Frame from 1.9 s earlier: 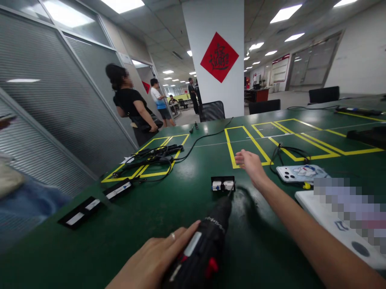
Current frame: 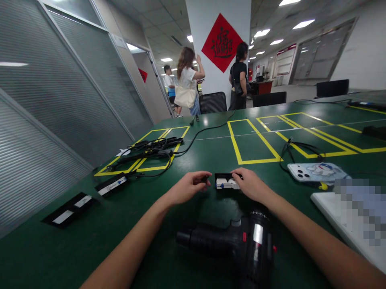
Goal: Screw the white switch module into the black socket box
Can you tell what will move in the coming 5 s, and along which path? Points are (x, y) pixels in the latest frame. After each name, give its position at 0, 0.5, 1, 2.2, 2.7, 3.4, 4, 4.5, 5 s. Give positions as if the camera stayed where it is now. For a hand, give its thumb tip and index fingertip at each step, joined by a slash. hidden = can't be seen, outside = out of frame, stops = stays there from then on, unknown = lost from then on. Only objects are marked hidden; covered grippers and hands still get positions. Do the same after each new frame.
black socket box: (227, 180) (227, 180) (227, 180) (229, 180) (223, 179) (208, 179) (151, 222) stops
white switch module: (227, 184) (227, 184) (228, 185) (229, 184) (223, 175) (236, 158) (220, 178) (181, 180) (161, 191)
small black retaining bracket: (205, 179) hidden hidden (173, 184) stops
left hand: (208, 185)/(215, 176) (194, 175)/(194, 172) (187, 176)/(187, 172) (218, 186)/(223, 177) (220, 182)/(221, 178) (206, 188)/(204, 172) (162, 207)/(147, 185) (187, 188)/(180, 184) unknown
right hand: (233, 174)/(230, 175) (234, 175)/(230, 175) (234, 175)/(230, 176) (236, 174)/(230, 175) (230, 178)/(227, 176) (243, 160)/(240, 158) (227, 179)/(224, 178) (220, 189)/(217, 178) (220, 188)/(217, 189)

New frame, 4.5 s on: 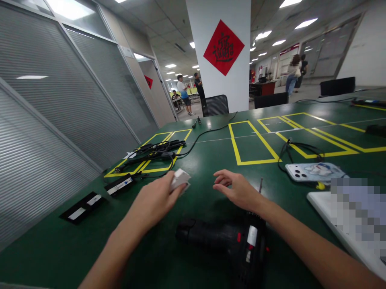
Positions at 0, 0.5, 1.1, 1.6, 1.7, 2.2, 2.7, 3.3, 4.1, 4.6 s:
black socket box: (148, 212) (148, 212) (148, 212) (148, 212) (148, 212) (148, 212) (156, 209) (146, 209) (145, 215) (136, 218)
white switch module: (179, 180) (162, 190) (142, 200) (151, 200) (153, 200) (153, 204) (151, 205) (139, 209) (138, 211) (136, 213)
small black retaining bracket: (174, 185) (174, 185) (174, 185) (174, 185) (174, 185) (174, 185) (174, 185) (174, 185) (147, 197) hidden
right hand: (216, 188)/(214, 178) (216, 187)/(214, 188) (216, 188)/(213, 189) (216, 187)/(214, 189) (217, 187)/(214, 189) (217, 188)/(214, 190) (212, 190)/(211, 191) (181, 186)/(184, 182) (153, 198)/(152, 199) (138, 212)/(143, 207)

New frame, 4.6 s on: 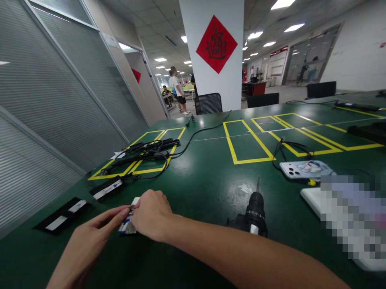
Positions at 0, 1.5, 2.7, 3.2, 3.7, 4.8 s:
black cordless drill: (246, 229) (246, 229) (246, 229) (246, 229) (244, 243) (131, 260)
black socket box: (130, 225) (141, 221) (221, 178) stops
white switch module: (130, 218) (136, 216) (222, 180) stops
right hand: (132, 217)/(138, 212) (138, 213)/(150, 200) (223, 187)/(227, 175) (242, 155)/(247, 150) (231, 174)/(225, 171) (231, 168)/(227, 168)

